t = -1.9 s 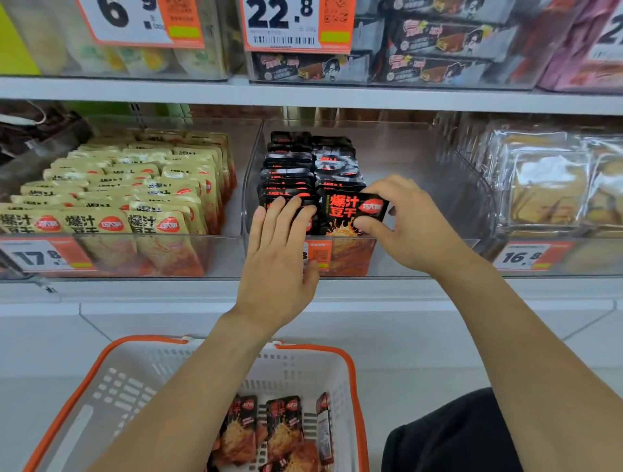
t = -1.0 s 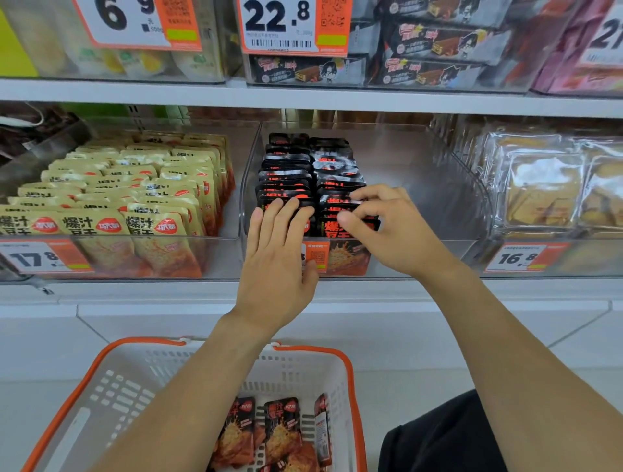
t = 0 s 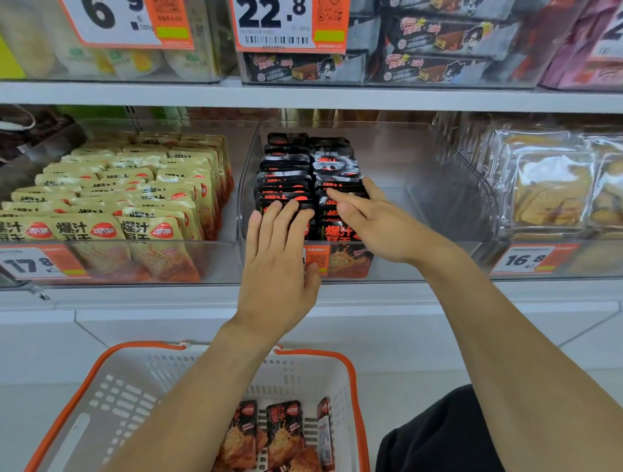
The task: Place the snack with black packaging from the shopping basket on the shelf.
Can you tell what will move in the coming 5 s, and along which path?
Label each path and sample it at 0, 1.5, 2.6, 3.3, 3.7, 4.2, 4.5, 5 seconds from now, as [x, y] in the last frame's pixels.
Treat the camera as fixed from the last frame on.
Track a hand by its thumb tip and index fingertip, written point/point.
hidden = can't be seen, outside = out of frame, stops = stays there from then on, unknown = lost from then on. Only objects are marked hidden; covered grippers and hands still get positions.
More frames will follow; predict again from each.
black snack packet: hidden hidden [297, 389] [406, 176] [369, 165] stops
left hand: [311, 263]/[307, 212] outside/[194, 458] [291, 381]/[289, 397] [347, 208]/[347, 187] [345, 207]/[343, 195] [342, 206]/[340, 199] [341, 208]/[338, 199] [283, 317]/[288, 313]
right hand: [339, 203]/[327, 187] outside/[265, 445] [299, 359]/[298, 359] [420, 172]/[429, 156] [373, 162]/[385, 151] [373, 164]/[389, 137] [380, 161]/[396, 135] [338, 303]/[341, 284]

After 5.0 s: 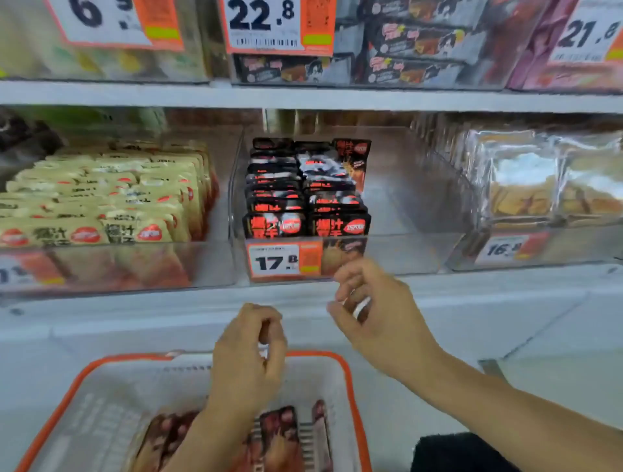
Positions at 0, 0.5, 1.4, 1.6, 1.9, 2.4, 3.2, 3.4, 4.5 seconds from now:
black snack packet: hidden outside outside outside outside [269, 461] [376, 247] [416, 177] [348, 167]
left hand: [277, 322]/[282, 318] outside outside outside outside outside [294, 253]/[261, 213] [300, 254]/[231, 187] [293, 249]/[228, 193]
right hand: [332, 304]/[335, 284] outside outside outside outside [277, 466]/[281, 450] [388, 255]/[404, 236] [423, 188]/[439, 172] [368, 166]/[378, 162]

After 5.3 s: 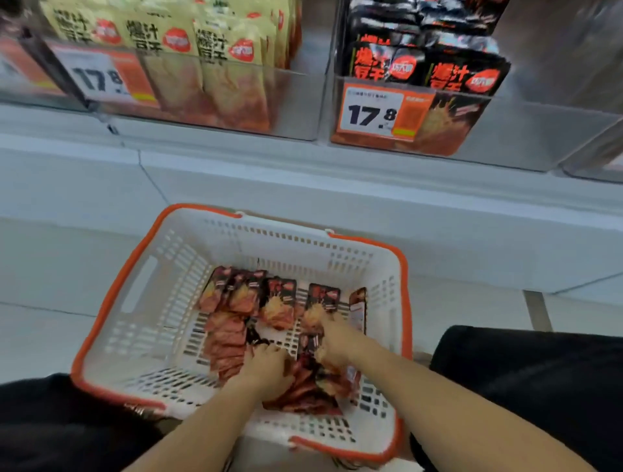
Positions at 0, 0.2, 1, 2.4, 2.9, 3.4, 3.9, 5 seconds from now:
black snack packet: hidden [315, 358] [340, 231] [481, 24] outside stops
black snack packet: hidden hidden [329, 343] [329, 343] [329, 343] [329, 343] [317, 339] [438, 177]
left hand: [293, 373]/[286, 355] [293, 377]/[287, 359] [335, 222]/[332, 219] [390, 105]/[333, 26] [344, 99]/[341, 72] [290, 343]/[283, 316] [290, 364]/[278, 336] [395, 177]/[393, 187]
right hand: [323, 352]/[318, 314] [330, 353]/[328, 340] [348, 243]/[344, 225] [483, 33]/[502, 32] [547, 0]/outside [325, 322]/[323, 309] [337, 348]/[327, 322] [418, 187]/[424, 150]

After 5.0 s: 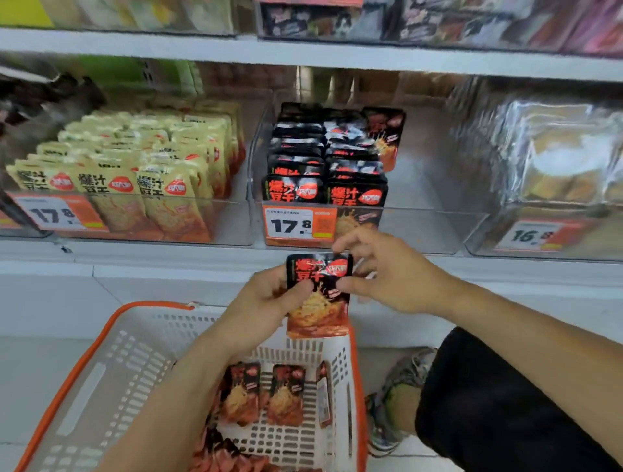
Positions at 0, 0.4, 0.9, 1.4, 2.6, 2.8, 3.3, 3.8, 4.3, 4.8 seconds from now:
black snack packet: [318, 295] [431, 138] [410, 145] [412, 136] [392, 141] [385, 139] stops
black snack packet: hidden hidden hidden hidden hidden hidden hidden hidden [297, 385] [379, 231]
left hand: [313, 277]/[317, 284] [301, 206]/[262, 155] [296, 208]/[252, 157] [295, 207]/[251, 158] [298, 206]/[254, 157] [298, 206]/[254, 158] [277, 259]/[280, 251] [234, 467]/[231, 431] [277, 394]/[253, 411] [350, 242]/[328, 212]
right hand: [334, 284]/[335, 252] [451, 141]/[467, 114] [433, 149]/[429, 143] [426, 131]/[432, 137] [396, 143]/[408, 113] [390, 144]/[407, 114] [390, 181]/[393, 167] [250, 470]/[261, 456] [303, 374]/[301, 375] [395, 237]/[405, 213]

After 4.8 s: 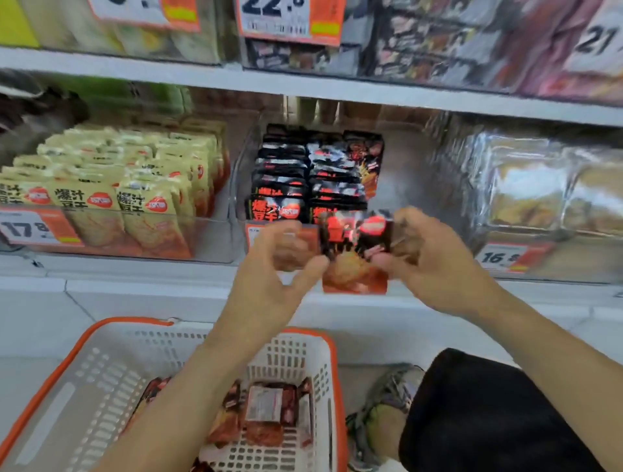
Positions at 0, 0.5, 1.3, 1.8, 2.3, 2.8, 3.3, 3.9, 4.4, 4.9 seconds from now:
black snack packet: [355, 252] [387, 233] [398, 210] [377, 186] [415, 154] [367, 163] stops
black snack packet: hidden hidden hidden hidden hidden hidden hidden outside [269, 445] [365, 225]
left hand: [326, 263]/[306, 233] [301, 222]/[259, 192] [299, 229]/[263, 196] [377, 170]/[363, 192] [366, 213]/[333, 162] [343, 233]/[330, 175] [333, 220]/[330, 196] outside [248, 437]/[226, 449] [312, 233]/[299, 219]
right hand: [370, 258]/[379, 236] [378, 217]/[370, 213] [386, 209]/[404, 190] [394, 195]/[399, 182] [422, 162]/[436, 151] [372, 167]/[386, 167] [384, 142]/[392, 143] outside [283, 440]/[279, 438] [379, 231]/[385, 221]

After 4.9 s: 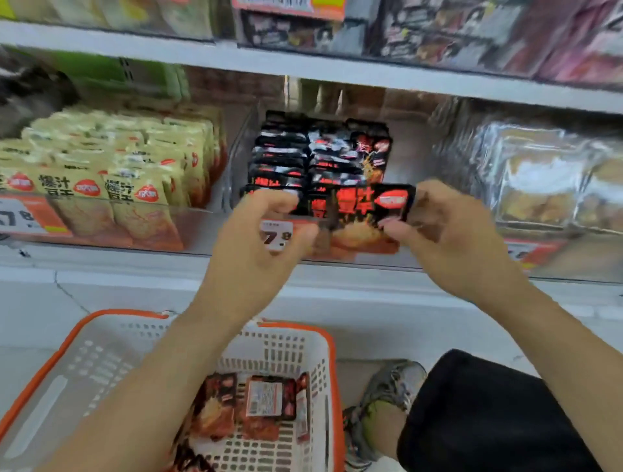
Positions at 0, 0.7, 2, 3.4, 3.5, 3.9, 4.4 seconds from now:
black snack packet: [368, 218] [372, 162] hidden [369, 157] hidden hidden hidden
black snack packet: hidden hidden outside [407, 161] [390, 163] [373, 168] [374, 179]
left hand: [311, 225]/[298, 210] [296, 216]/[238, 146] outside [304, 201]/[258, 162] [303, 204]/[254, 163] [302, 204]/[241, 154] [266, 392]/[270, 382]
right hand: [382, 225]/[390, 214] [381, 167]/[395, 164] outside [417, 164]/[432, 154] [397, 165]/[413, 154] [373, 170]/[406, 154] [280, 347]/[276, 339]

